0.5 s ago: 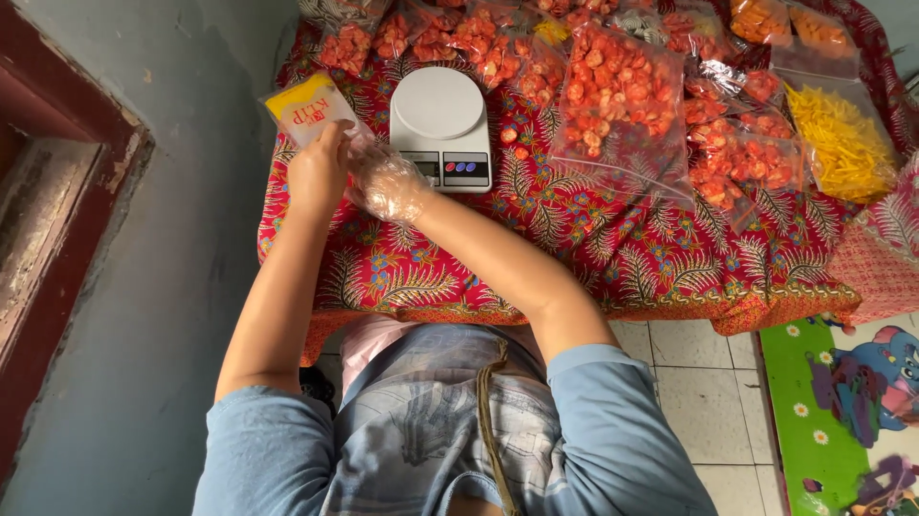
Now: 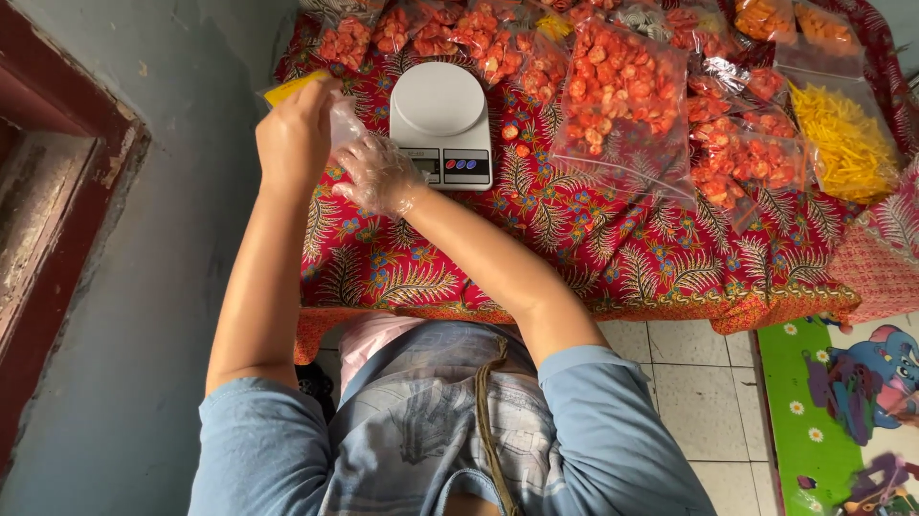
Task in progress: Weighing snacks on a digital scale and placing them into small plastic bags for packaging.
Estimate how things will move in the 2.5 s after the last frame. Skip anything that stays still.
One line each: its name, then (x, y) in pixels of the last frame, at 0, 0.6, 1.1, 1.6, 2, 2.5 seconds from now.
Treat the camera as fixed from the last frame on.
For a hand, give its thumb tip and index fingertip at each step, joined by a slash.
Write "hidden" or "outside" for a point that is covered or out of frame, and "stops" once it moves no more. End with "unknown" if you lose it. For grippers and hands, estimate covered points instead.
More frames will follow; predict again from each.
small clear plastic bag: hidden (369, 34) (441, 59) (463, 66) (449, 63) (443, 80)
left hand: (326, 98)/(330, 84) (307, 35)/(289, 9) (403, 82)/(394, 78) (427, 107)/(426, 89) (420, 103)/(414, 95) (410, 99)/(408, 90)
right hand: (335, 186)/(335, 160) (350, 186)/(341, 170) (441, 96)/(441, 79) (465, 89)/(466, 80) (462, 90)/(501, 57) (436, 115)/(437, 97)

